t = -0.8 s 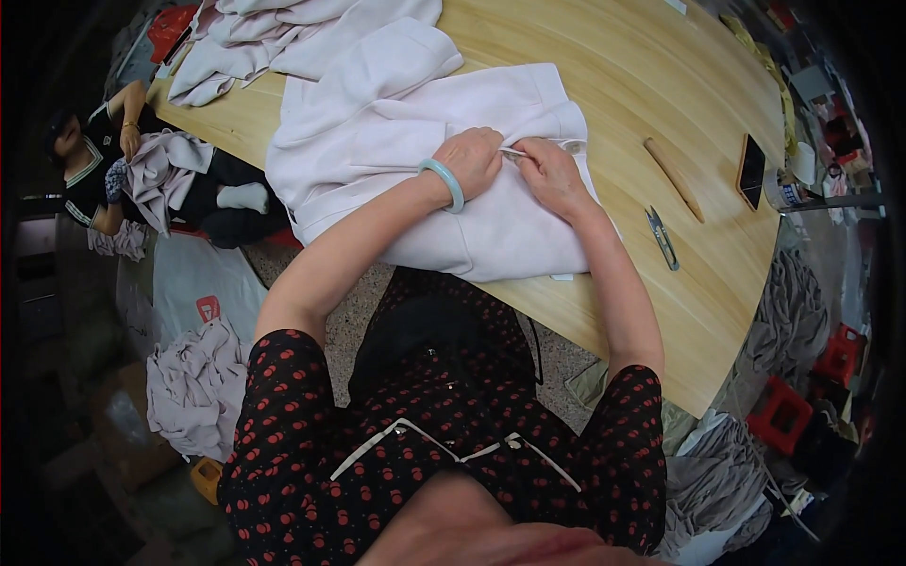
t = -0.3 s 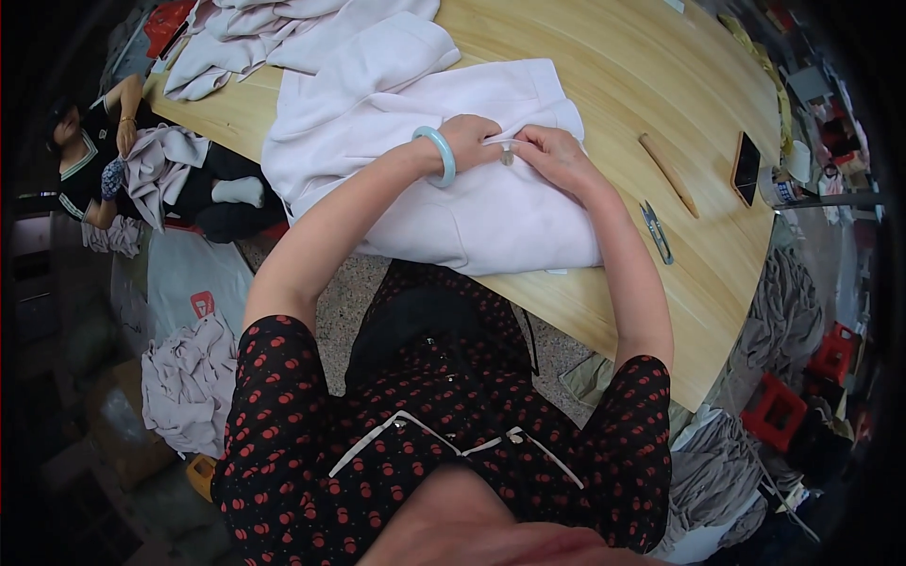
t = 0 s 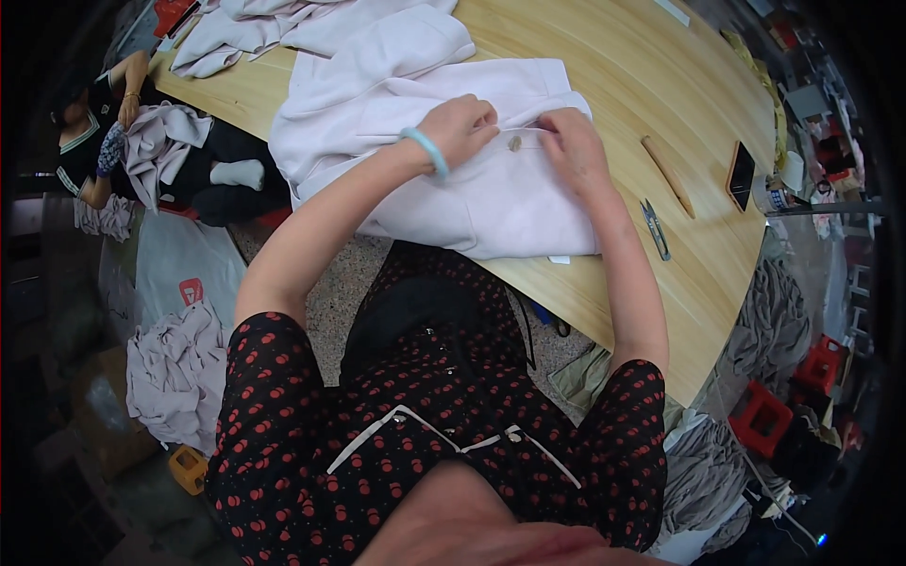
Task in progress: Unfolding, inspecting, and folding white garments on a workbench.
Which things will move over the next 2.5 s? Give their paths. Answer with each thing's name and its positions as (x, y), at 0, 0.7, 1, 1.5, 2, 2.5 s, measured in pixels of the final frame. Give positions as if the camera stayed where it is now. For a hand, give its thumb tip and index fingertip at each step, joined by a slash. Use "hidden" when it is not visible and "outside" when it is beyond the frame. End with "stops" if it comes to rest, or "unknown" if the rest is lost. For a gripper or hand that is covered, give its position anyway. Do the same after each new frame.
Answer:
white buttoned jacket: (436, 150) (431, 161) (455, 152) (433, 161) (435, 158) (442, 155)
left hand: (493, 136)/(487, 125) (370, 169)/(355, 146) (386, 157)/(381, 152) (413, 165)/(395, 161) (427, 133)/(409, 108) (434, 131)/(433, 118)
right hand: (541, 137)/(546, 120) (588, 125)/(599, 122) (633, 83)/(644, 80) (478, 145)/(482, 134) (478, 144)/(476, 124) (469, 146)/(464, 130)

